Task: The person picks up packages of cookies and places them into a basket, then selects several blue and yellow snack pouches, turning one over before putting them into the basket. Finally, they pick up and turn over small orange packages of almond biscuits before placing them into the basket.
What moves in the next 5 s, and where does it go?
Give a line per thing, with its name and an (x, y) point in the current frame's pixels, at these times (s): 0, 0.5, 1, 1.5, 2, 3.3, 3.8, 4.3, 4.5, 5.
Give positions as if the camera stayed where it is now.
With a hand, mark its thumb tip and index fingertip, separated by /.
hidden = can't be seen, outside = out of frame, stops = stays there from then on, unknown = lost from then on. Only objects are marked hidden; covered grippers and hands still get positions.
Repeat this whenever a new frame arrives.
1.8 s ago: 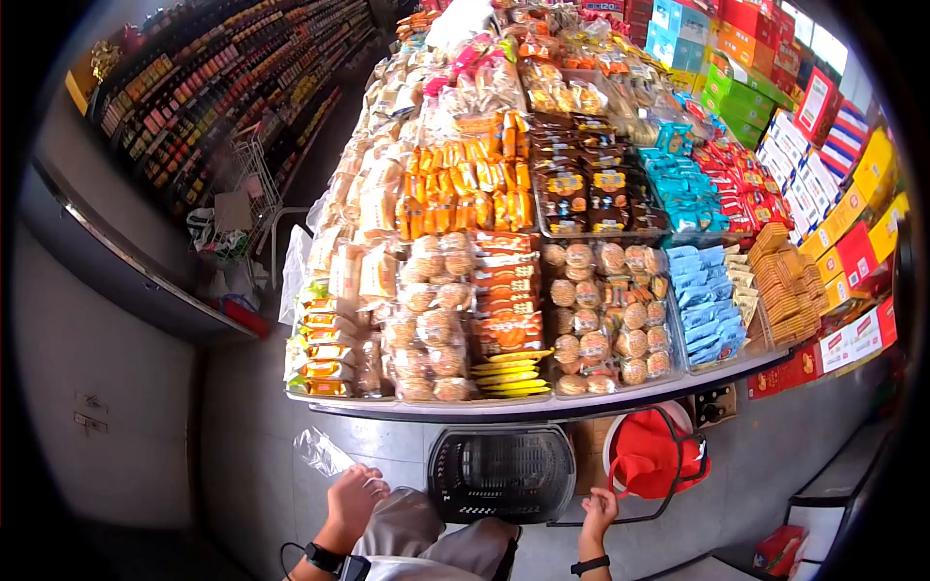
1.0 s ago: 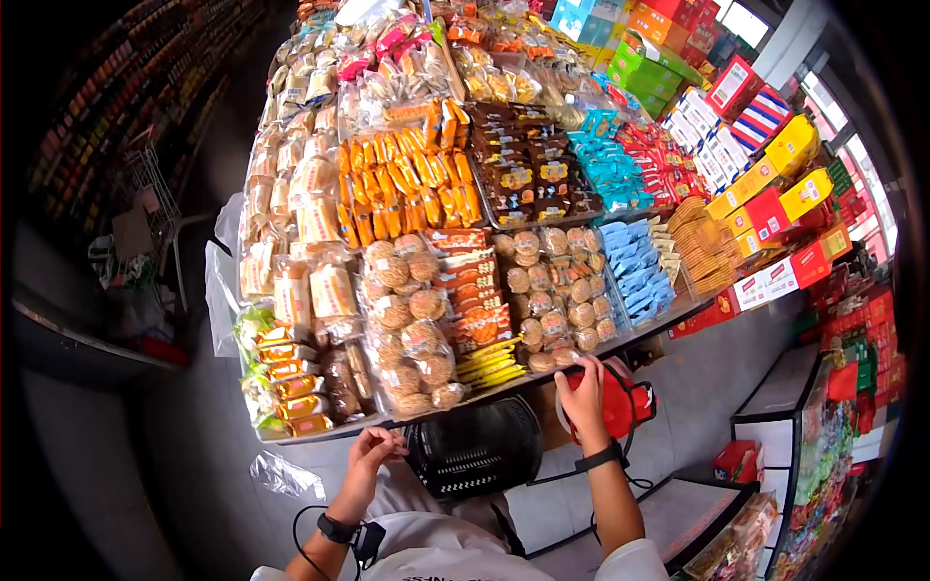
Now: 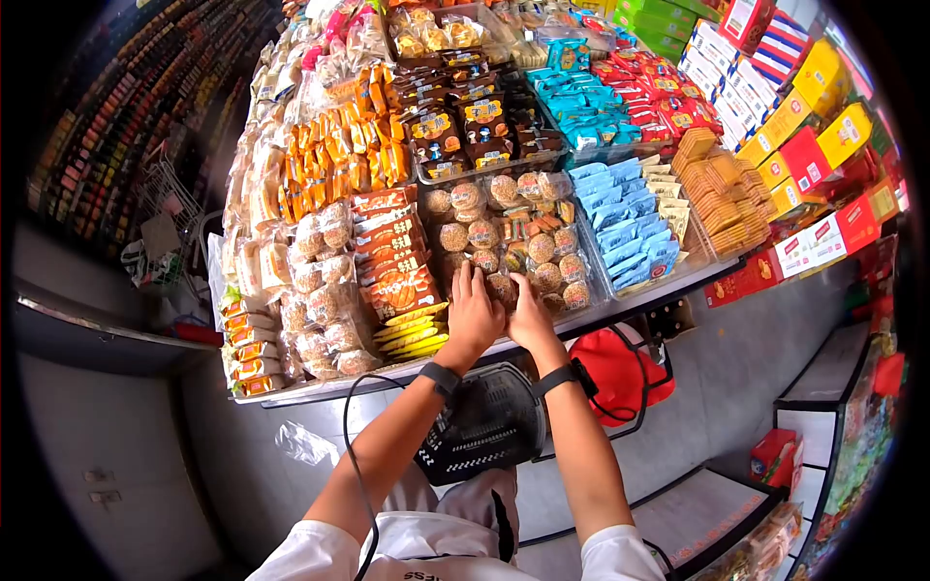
clear pack of round cookies: (500, 290) (517, 288) (509, 283) (481, 284) (391, 301) (432, 321) (453, 311) (461, 303) (462, 294) (480, 288)
left hand: (493, 301)/(478, 270) (508, 308)/(486, 276) (504, 315)/(479, 265) (484, 307)/(447, 276) (421, 304)/(401, 291) (430, 312)/(441, 308) (451, 300)/(464, 292) (451, 290)/(470, 285) (456, 281)/(478, 281) (492, 293)/(485, 279)
right hand: (500, 310)/(515, 274) (515, 305)/(520, 273) (519, 273)/(516, 264) (473, 292)/(526, 258) (501, 288)/(515, 283) (462, 291)/(493, 275) (505, 263)/(520, 271) (498, 280)/(507, 286) (491, 301)/(492, 292) (502, 283)/(497, 273)

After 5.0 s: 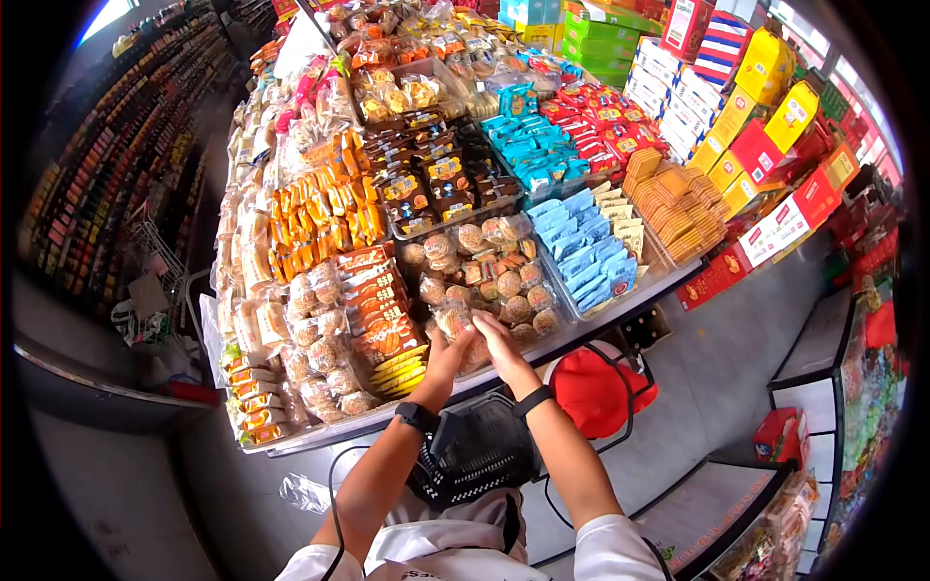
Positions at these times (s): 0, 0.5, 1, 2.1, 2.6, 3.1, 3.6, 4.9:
clear pack of round cookies: (458, 327) (456, 320) (487, 312) (485, 309) (493, 316) stops
left hand: (469, 330)/(462, 319) (465, 321)/(429, 306) (476, 324)/(439, 304) (464, 336)/(452, 335) (520, 331)/(508, 308) (594, 304)/(566, 260) (591, 304)/(570, 270) (595, 282)/(585, 253)
right hand: (477, 320)/(471, 312) (477, 318)/(475, 314) (505, 333)/(510, 315) (482, 330)/(497, 316) (593, 305)/(603, 284) (600, 298)/(596, 248) (599, 297)/(587, 258) (595, 282)/(582, 248)

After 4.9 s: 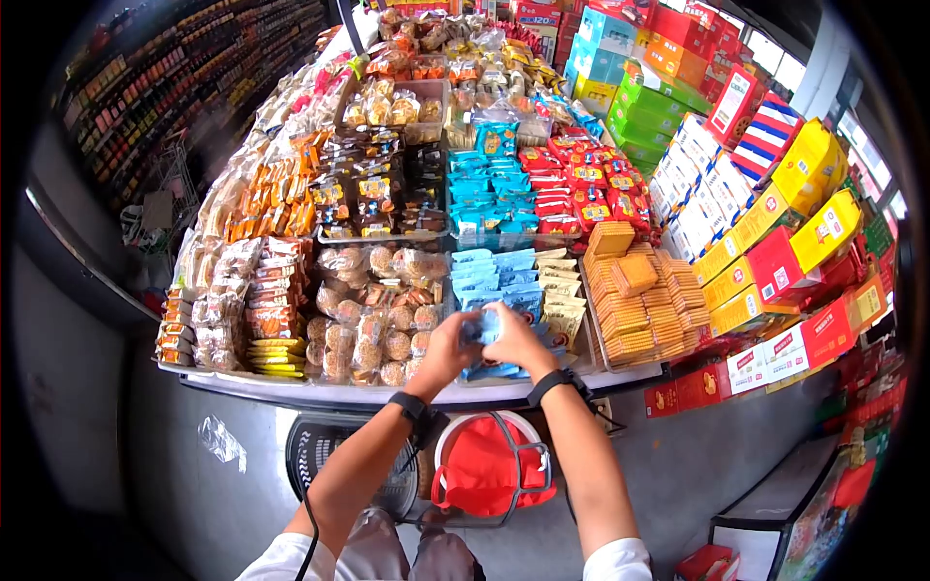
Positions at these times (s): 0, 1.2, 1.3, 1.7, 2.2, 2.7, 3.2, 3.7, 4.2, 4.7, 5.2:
bunch of light blue snack pouches: (482, 328) (460, 334) (442, 347) (323, 433) (330, 493) (382, 463) (360, 451) stops
left hand: (480, 348)/(476, 313) (434, 336)/(427, 310) (415, 344)/(415, 325) (297, 406)/(321, 410) (325, 488)/(334, 487) (372, 482)/(375, 478) (360, 472)/(367, 475) (443, 389)/(452, 370) (533, 368)/(501, 315) (536, 364)/(501, 309) (539, 360)/(516, 304)
right hand: (486, 348)/(488, 308) (484, 332)/(475, 297) (462, 346)/(458, 310) (316, 438)/(338, 398) (343, 496)/(350, 488) (375, 477)/(380, 479) (381, 480)/(380, 487) (503, 409)/(524, 400) (547, 332)/(591, 293) (554, 364)/(561, 301) (550, 362)/(558, 311)

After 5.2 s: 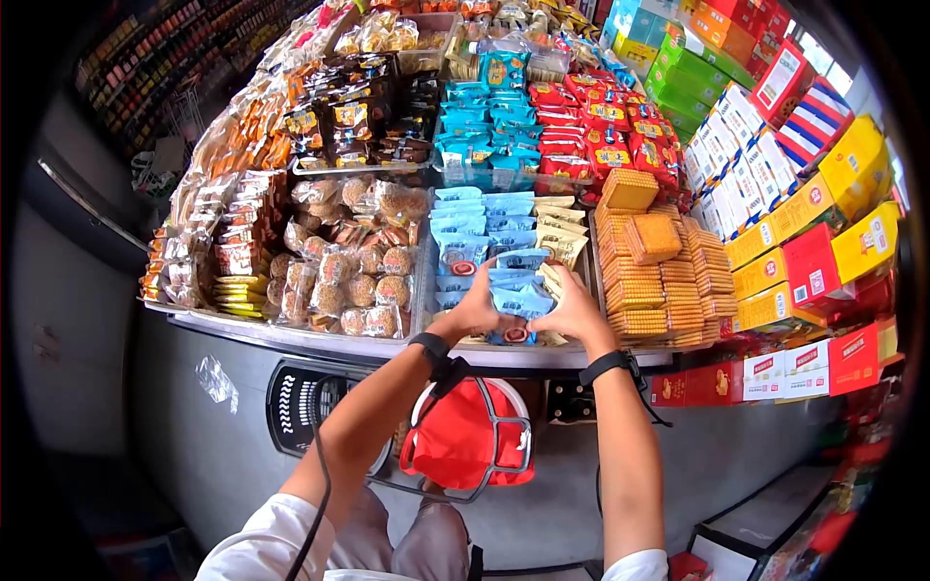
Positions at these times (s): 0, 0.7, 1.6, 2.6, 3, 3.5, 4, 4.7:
stack of blue and yellow snack pouches: (523, 293) (464, 225) (332, 412) (342, 418) stops
single light blue snack pouch: hidden hidden hidden (435, 298) (457, 288) (352, 432) (185, 507) (95, 442)
left hand: (523, 325)/(503, 254) (462, 269)/(440, 197) (325, 424)/(329, 404) (341, 420)/(346, 419) (360, 416)/(366, 414) (334, 336)/(414, 381) (209, 515)/(239, 491) (94, 382)/(114, 391)
right hand: (536, 330)/(555, 269) (477, 272)/(491, 201) (327, 425)/(346, 411) (404, 366)/(406, 366) (468, 301)/(463, 294) (429, 401)/(398, 403) (229, 522)/(265, 456) (128, 470)/(136, 429)

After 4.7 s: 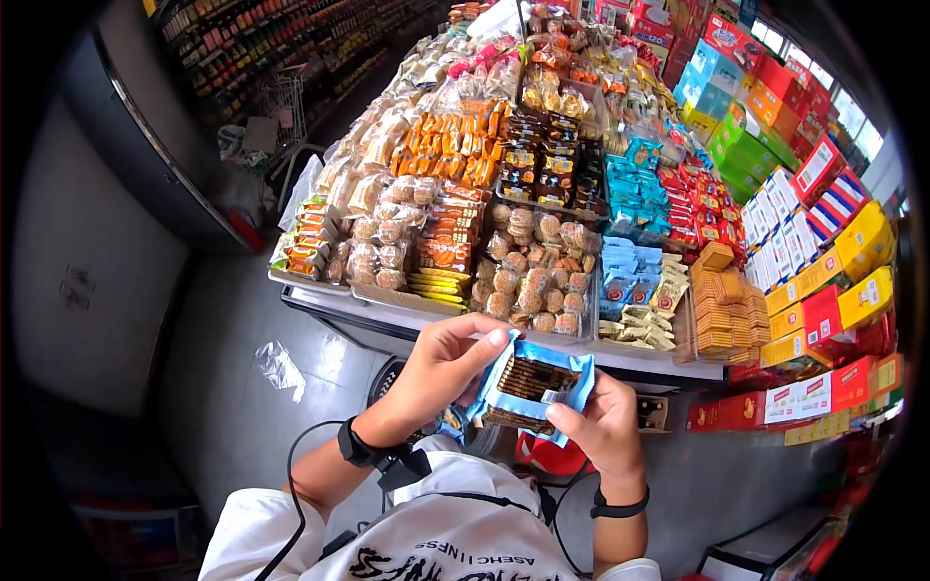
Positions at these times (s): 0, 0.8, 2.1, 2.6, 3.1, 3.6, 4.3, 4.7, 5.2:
single light blue snack pouch: (532, 388) (559, 388) (550, 397) (541, 370) (554, 380) (557, 375) (537, 380) (531, 379) (538, 378)
left hand: (500, 333)/(517, 343) (535, 360)/(527, 351) (536, 373)/(520, 365) (527, 375)/(513, 375) (464, 331)/(464, 340) (533, 347)/(531, 339) (521, 341)/(520, 337) (518, 336)/(516, 332) unknown
right hand: (555, 408)/(552, 372) (579, 402)/(576, 361) (578, 403)/(611, 345) (528, 439)/(542, 369) (587, 391)/(573, 372) (564, 406)/(577, 353) (537, 422)/(560, 359) (526, 421)/(551, 361) (528, 426)/(548, 359)

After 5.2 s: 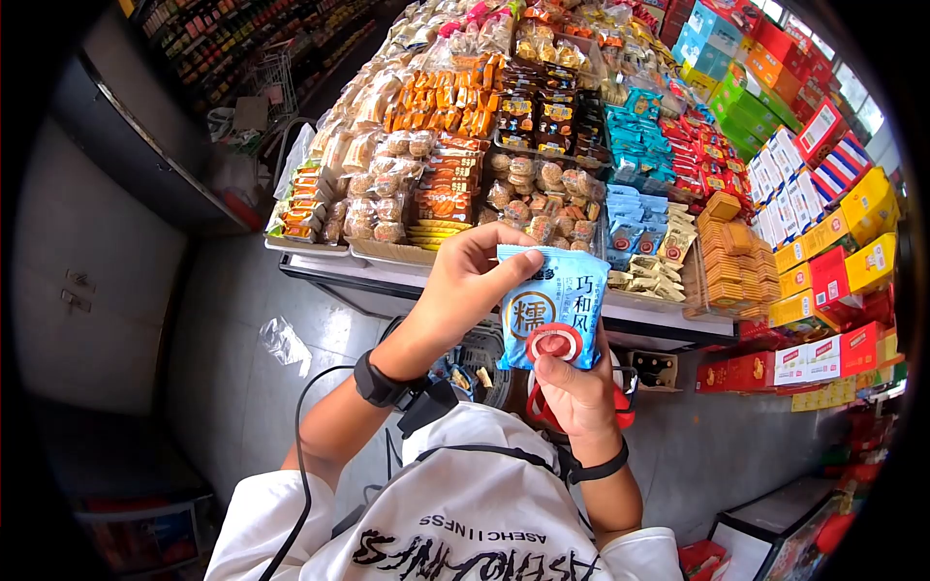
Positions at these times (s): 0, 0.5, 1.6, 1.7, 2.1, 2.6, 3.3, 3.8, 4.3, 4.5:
single light blue snack pouch: (552, 306) (514, 327) hidden hidden hidden hidden hidden hidden hidden hidden
right hand: (543, 364)/(560, 291) (512, 352)/(527, 321) (563, 365)/(564, 363) (608, 342)/(611, 337) (647, 288)/(646, 259) (648, 304)/(644, 263) (653, 297)/(644, 260) (646, 303)/(638, 262) (646, 300)/(638, 263) (649, 289)/(646, 260)

